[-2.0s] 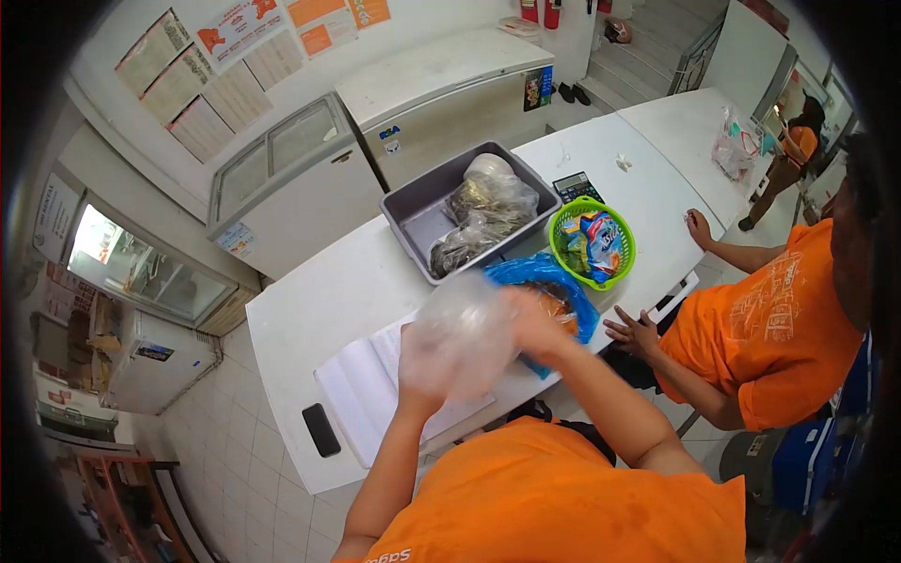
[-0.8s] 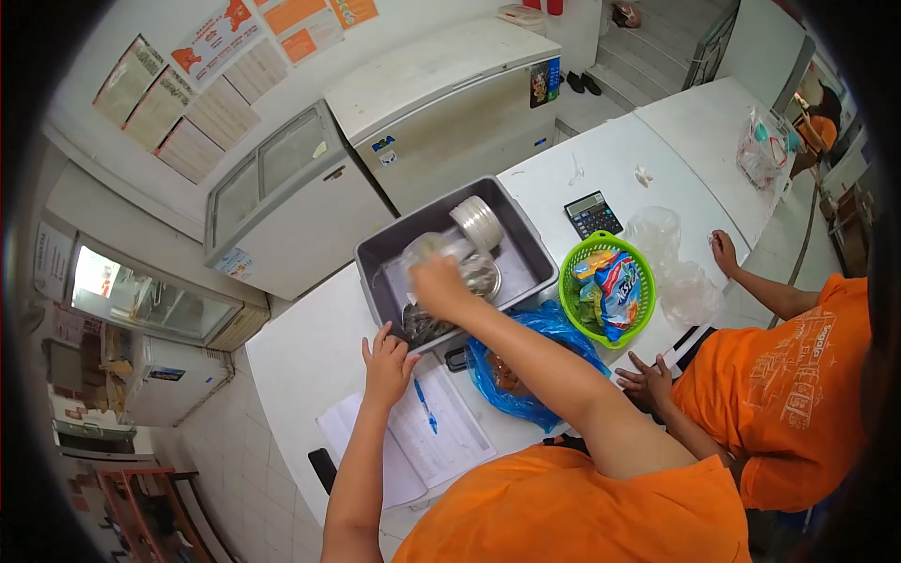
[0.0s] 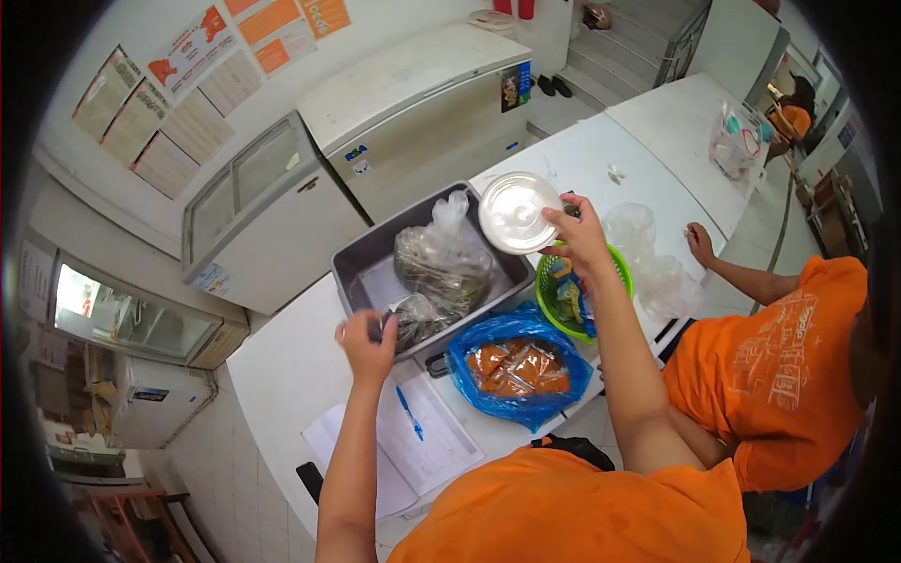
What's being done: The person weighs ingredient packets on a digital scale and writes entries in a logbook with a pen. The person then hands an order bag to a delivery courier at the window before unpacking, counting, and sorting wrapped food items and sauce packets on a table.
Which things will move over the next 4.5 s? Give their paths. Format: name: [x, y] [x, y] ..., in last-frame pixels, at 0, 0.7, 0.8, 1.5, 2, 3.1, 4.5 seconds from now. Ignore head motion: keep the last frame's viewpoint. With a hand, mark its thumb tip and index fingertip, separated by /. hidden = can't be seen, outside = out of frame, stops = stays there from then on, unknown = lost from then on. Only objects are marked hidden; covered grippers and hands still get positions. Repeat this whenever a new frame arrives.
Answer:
clear labelled bag for green sauce packets: [442, 259] [393, 271] [376, 288] [367, 292] [367, 290] [368, 293] [482, 425]
stack of round plastic lids: [520, 213] [596, 209] [580, 208] [435, 272] [425, 248] [413, 247] [433, 245]
left hand: [395, 326]/[384, 318] [370, 288]/[366, 274] [350, 313]/[339, 293] [358, 330]/[351, 308] [359, 330]/[351, 308] [351, 337]/[343, 315] [408, 402]/[428, 387]
right hand: [544, 212]/[562, 199] [617, 218]/[583, 224] [603, 216]/[570, 224] [441, 255]/[446, 260] [435, 259]/[422, 234] [443, 298]/[422, 294] [530, 376]/[527, 397]

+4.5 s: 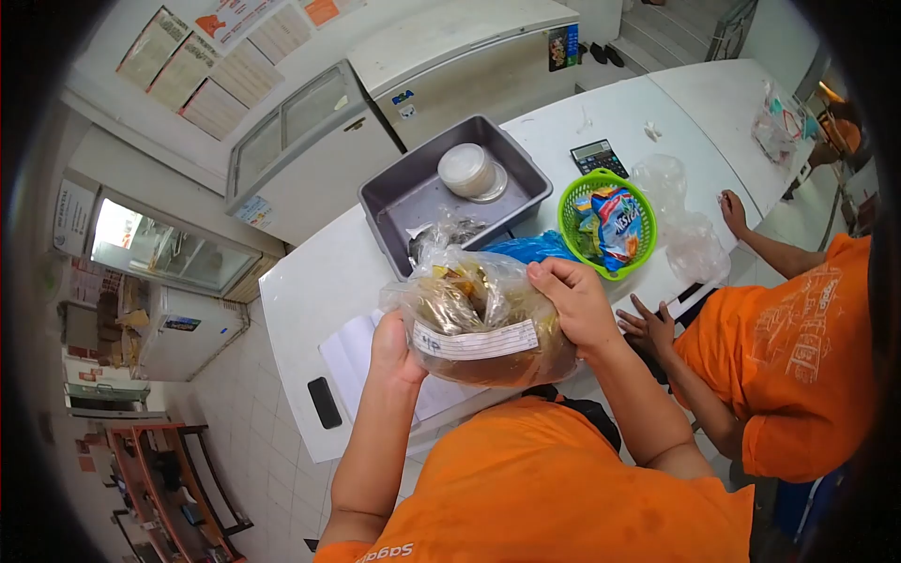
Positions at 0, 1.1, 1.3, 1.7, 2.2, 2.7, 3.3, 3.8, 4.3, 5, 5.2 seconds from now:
clear labelled bag for green sauce packets: [481, 318] [477, 353] [456, 372] [487, 373] [516, 354] [478, 360] [456, 388] [457, 392] [464, 391] [427, 373] [437, 373]
left hand: [415, 291]/[437, 280] [403, 360]/[442, 340] [409, 378]/[420, 361] [460, 373]/[469, 362] [473, 367]/[469, 356] [463, 363]/[456, 354] [433, 352]/[433, 349] [435, 346]/[428, 338] [454, 408]/[453, 405] [418, 411]/[418, 407] [451, 415]/[442, 409]
right hand: [531, 266]/[529, 291] [563, 318]/[557, 324] [525, 348]/[521, 356] [556, 349]/[550, 354] [583, 336]/[578, 337] [525, 356]/[529, 344] [514, 391]/[511, 391] [535, 385]/[533, 379] [536, 395]/[534, 397] [535, 373]/[542, 368] [498, 387]/[492, 381]

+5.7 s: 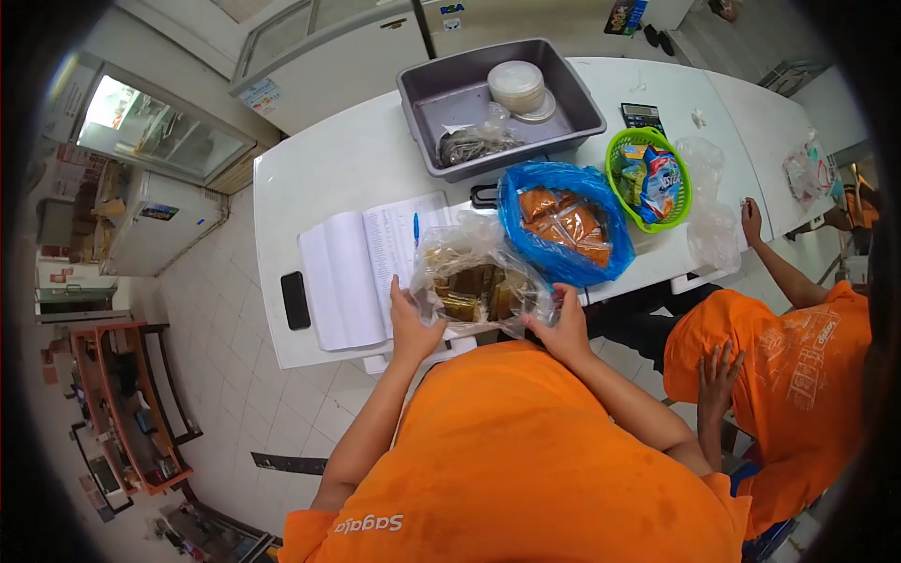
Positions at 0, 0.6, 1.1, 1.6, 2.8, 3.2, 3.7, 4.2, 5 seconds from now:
empty translucent plastic bag: [708, 208] [708, 208] [708, 208] [708, 208] [708, 208] [708, 208] [708, 208] [711, 209] [622, 196]
clear labelled bag for green sauce packets: [479, 281] [478, 274] [486, 276] [486, 276] [537, 252] [559, 229] [581, 187] [321, 138] [329, 173]
blue plastic bag of orange sauce packets: [566, 224] [566, 224] [565, 226] [560, 123] [457, 86] stops
left hand: [439, 317]/[395, 278] [447, 303]/[433, 266] [530, 206]/[535, 198] [480, 39]/[504, 33] [501, 247]/[507, 221] [532, 201]/[519, 211] [528, 101]/[536, 126] [252, 178]/[242, 177] [507, 283]/[515, 262]
right hand: [527, 317]/[556, 289] [501, 298]/[525, 252] [593, 260]/[600, 257] [643, 70]/[632, 53] [562, 276]/[556, 273] [602, 255]/[586, 255] [650, 211]/[626, 222] [714, 235]/[726, 233] [507, 350]/[513, 343]

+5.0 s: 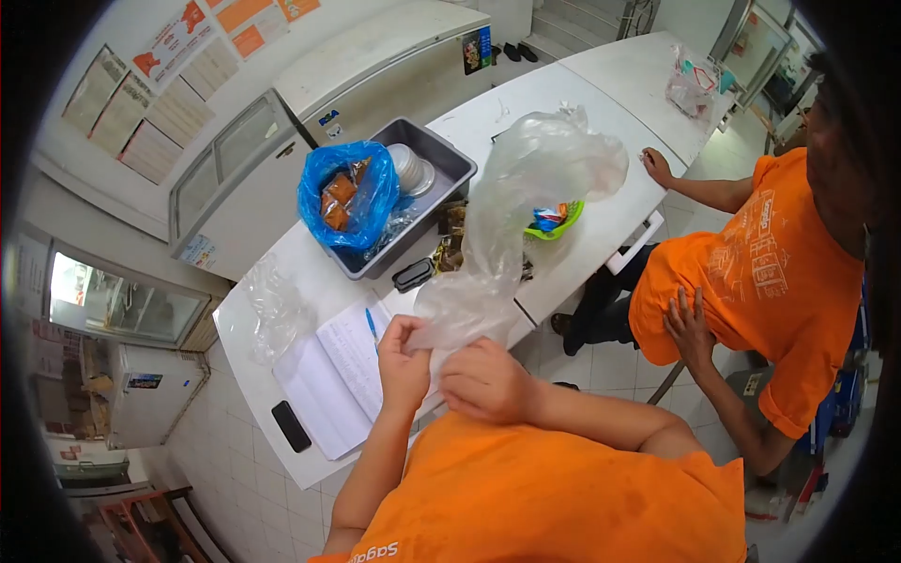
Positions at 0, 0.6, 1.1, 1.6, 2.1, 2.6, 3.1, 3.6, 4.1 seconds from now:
empty translucent plastic bag: [504, 225] [447, 297] [444, 322] [423, 358] [409, 391] [408, 364] [423, 379] [460, 364] [440, 373]
left hand: [433, 345]/[429, 326] [402, 362]/[391, 362] [367, 375]/[383, 362] [361, 371]/[354, 370] [355, 397]/[375, 376] [367, 368]/[361, 379] [384, 381]/[383, 355] [424, 377]/[420, 368] [418, 373]/[402, 353]
right hand: [451, 398]/[449, 390] [448, 376]/[435, 369] [435, 379]/[436, 364] [427, 398]/[413, 381] [439, 382]/[425, 374] [449, 369]/[436, 348] [450, 359]/[434, 348] [476, 325]/[470, 311] [462, 375]/[464, 359]

